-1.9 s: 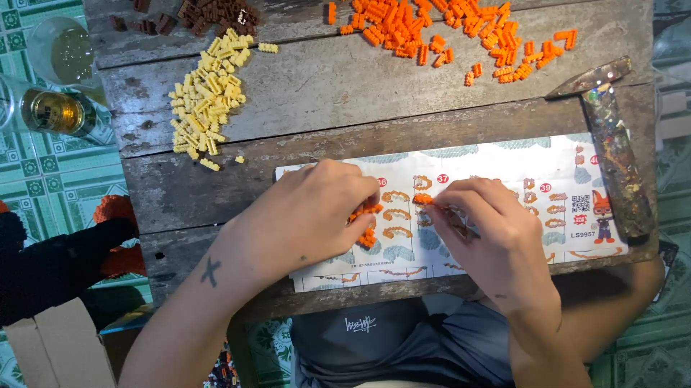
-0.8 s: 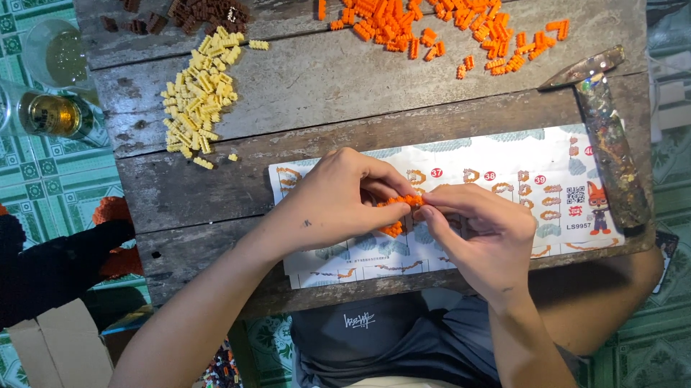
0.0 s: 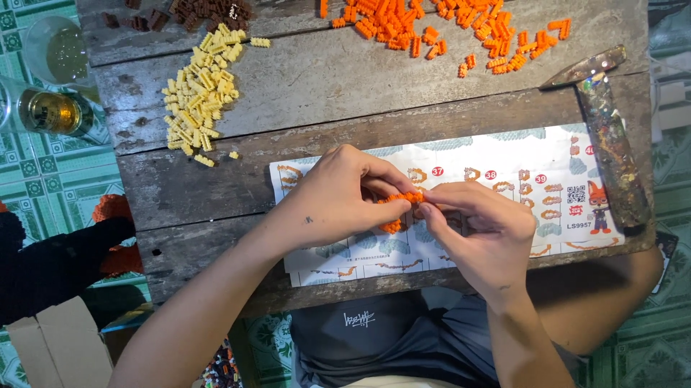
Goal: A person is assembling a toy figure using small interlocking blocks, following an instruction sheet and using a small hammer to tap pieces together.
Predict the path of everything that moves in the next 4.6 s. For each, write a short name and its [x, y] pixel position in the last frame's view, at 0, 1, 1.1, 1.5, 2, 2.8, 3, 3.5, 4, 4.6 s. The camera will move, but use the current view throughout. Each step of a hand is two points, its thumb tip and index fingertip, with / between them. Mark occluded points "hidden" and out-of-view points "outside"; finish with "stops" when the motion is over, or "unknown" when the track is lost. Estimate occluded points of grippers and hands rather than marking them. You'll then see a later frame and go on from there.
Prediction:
curved orange block assembly: [393, 212] [372, 199] [372, 201] [376, 213] [376, 212] [371, 217] [373, 221] [377, 225] stops
long orange brick: [413, 197] [404, 183] [400, 186] [407, 198] [403, 193] [400, 196] [404, 203] [405, 207] [405, 206] hidden
left hand: [404, 205]/[413, 206] [389, 178]/[395, 172] [390, 183]/[397, 181] [390, 196]/[400, 194] [385, 194]/[390, 181] [385, 193]/[379, 194] [394, 198]/[375, 203] [396, 199]/[374, 201] [397, 205]/[387, 202] [395, 208]/[386, 204]
right hand: [421, 204]/[422, 197] [476, 183]/[471, 176] [486, 174]/[478, 169] [507, 63]/[495, 50] [503, 31]/[495, 16] [481, 147]/[475, 146] [462, 212]/[459, 209] [427, 218]/[428, 219] [415, 216]/[419, 215] [415, 215]/[415, 212]

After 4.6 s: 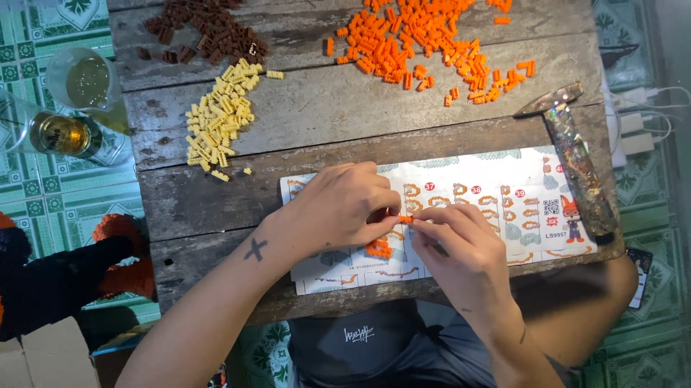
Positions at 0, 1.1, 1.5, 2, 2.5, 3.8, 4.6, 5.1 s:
curved orange block assembly: [379, 241] [370, 235] [375, 229] [373, 243] [373, 244] [377, 254] [396, 256] [396, 256]
small orange brick: hidden [428, 147] [445, 225] [413, 226] [407, 222] [404, 217] hidden hidden
small orange brick: hidden hidden hidden hidden hidden [458, 163] [410, 215] [409, 215]
left hand: [395, 221]/[387, 217] [385, 217]/[378, 217] [394, 219]/[388, 215] [401, 222]/[395, 219] [400, 223]/[397, 221] [389, 219]/[381, 220] [396, 220]/[383, 224] [399, 220]/[374, 223]
right hand: [413, 227]/[412, 224] [429, 150]/[428, 150] [449, 236]/[446, 223] [425, 240]/[418, 232] [417, 235]/[413, 227] [461, 176]/[457, 167] [410, 226]/[414, 218] [413, 223]/[416, 222]

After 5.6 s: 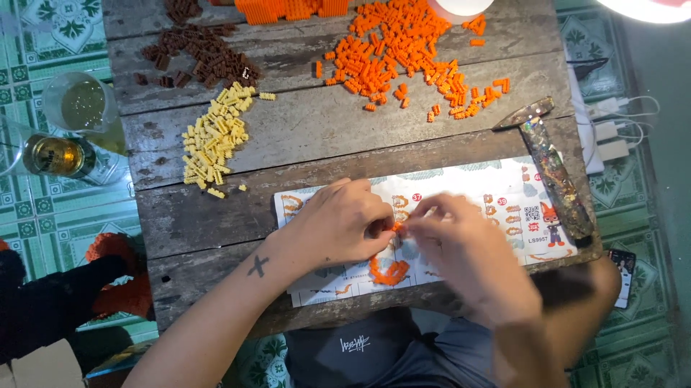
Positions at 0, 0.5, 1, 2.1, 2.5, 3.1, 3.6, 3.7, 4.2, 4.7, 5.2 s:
curved orange block assembly: [387, 265] [372, 250] [377, 241] [378, 232] [378, 234] [375, 234] [372, 225] [371, 225] [410, 190] [416, 184] [416, 183]
small orange brick: hidden hidden [432, 74] [423, 226] [401, 232] [398, 230] [397, 228] [395, 229] hidden hidden hidden
left hand: [386, 230]/[372, 236] [387, 225]/[386, 221] [384, 223]/[388, 224] [386, 225]/[387, 219] [385, 222]/[386, 224] [388, 225]/[382, 225] [390, 224]/[393, 217] [390, 214]/[395, 214] [229, 179]/[234, 171] [282, 182]/[284, 178] [361, 176]/[365, 170]
right hand: [413, 236]/[408, 233] [461, 88]/[456, 84] [436, 82]/[438, 68] [431, 237]/[429, 227] [403, 242]/[405, 238] [401, 240]/[402, 234] [400, 243]/[402, 235] [396, 244]/[397, 233] [438, 217]/[445, 215] [445, 210]/[449, 205] [445, 209]/[451, 201]

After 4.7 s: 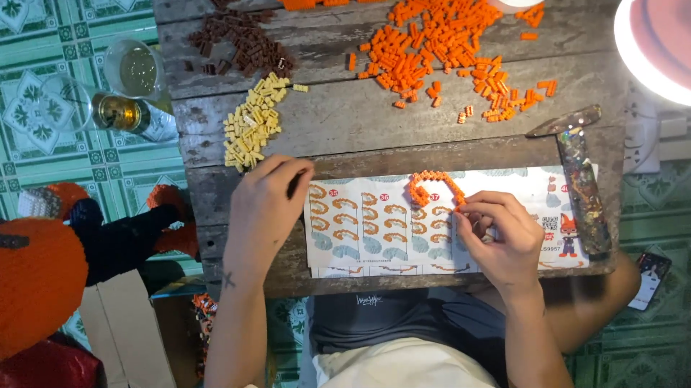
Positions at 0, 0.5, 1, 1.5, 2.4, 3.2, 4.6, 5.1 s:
long yellow brick: [251, 177] [251, 177] [251, 177] [310, 172] [372, 162] stops
short yellow brick: hidden hidden hidden hidden hidden hidden [354, 151] [368, 153]
left hand: [307, 173]/[310, 168] [381, 173]/[386, 165] [236, 183]/[244, 175] [307, 177]/[308, 172] [231, 156]/[234, 147] [264, 158]/[262, 153] [353, 156]/[353, 152] [300, 151]/[308, 136]

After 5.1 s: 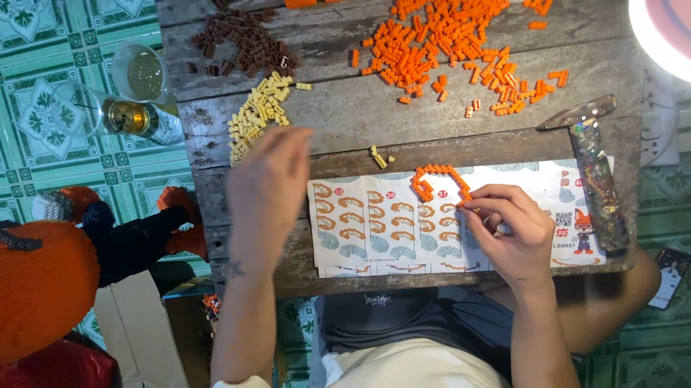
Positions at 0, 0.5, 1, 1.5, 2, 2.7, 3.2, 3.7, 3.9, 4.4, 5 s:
curved orange block assembly: [438, 178] [438, 177] [438, 178] [449, 167] [451, 163] [450, 169] stops
tiny yellow brick: [391, 158] [391, 158] [391, 158] [391, 158] [391, 158] [391, 158] [391, 158] [391, 158] [390, 151] [390, 129] [381, 118]
yellow brick: hidden hidden [343, 150] [343, 150] hidden hidden hidden hidden hidden [399, 126] [392, 114]
small yellow brick: hidden hidden hidden hidden [370, 104] [353, 93] hidden hidden hidden hidden hidden
left hand: [304, 149]/[312, 134] [285, 153]/[289, 149] [271, 132]/[284, 122] [286, 122]/[277, 120] [367, 108]/[365, 110] [353, 96]/[355, 91] [381, 127]/[385, 119] [387, 144]/[389, 134] [395, 158]/[388, 151] [391, 133]/[389, 131] [377, 120]/[384, 110]
right hand: [466, 209]/[468, 205] [467, 208]/[468, 202] [466, 210]/[467, 201] [470, 200]/[472, 197] [455, 192]/[460, 187] [372, 135]/[366, 129] [404, 121]/[406, 120] [413, 123]/[407, 113] [411, 121]/[410, 117] [400, 132]/[399, 123] [397, 116]/[395, 104]

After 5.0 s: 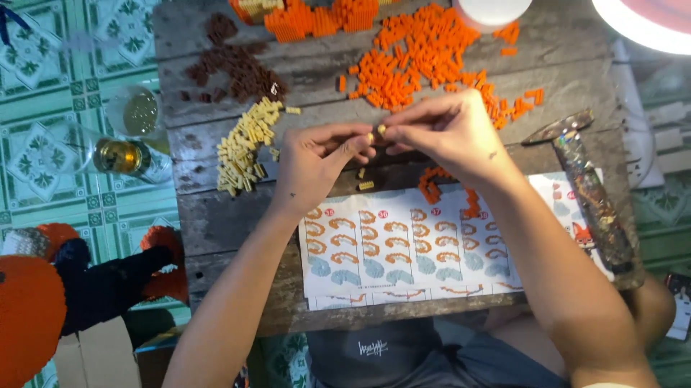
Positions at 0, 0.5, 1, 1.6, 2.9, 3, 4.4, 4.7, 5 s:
tiny yellow brick: [370, 136] [371, 137] [370, 134] [345, 117] [366, 130] [367, 132] hidden hidden hidden
long yellow brick: [366, 185] [366, 185] [366, 185] [366, 185] [366, 185] [366, 185] hidden hidden [375, 149]
short yellow brick: [362, 172] [362, 172] [362, 172] hidden [378, 126] [376, 129] [365, 150] hidden hidden
yellow brick: [381, 129] [375, 135] [372, 133] [349, 121] [369, 129] [369, 131] hidden hidden hidden
left hand: [366, 136]/[372, 127] [366, 136]/[372, 129] [366, 135]/[371, 129] [339, 117]/[350, 109] [364, 135]/[367, 124] [366, 137]/[368, 123] [355, 152]/[357, 149] [355, 154]/[361, 153] [363, 162]/[366, 156]
right hand: [386, 132]/[384, 120] [380, 140]/[378, 129] [377, 138]/[374, 127] [369, 175]/[363, 170] [379, 133]/[377, 116] [378, 136]/[375, 120] [363, 203]/[360, 198] [376, 174]/[374, 171] [393, 157]/[392, 151]

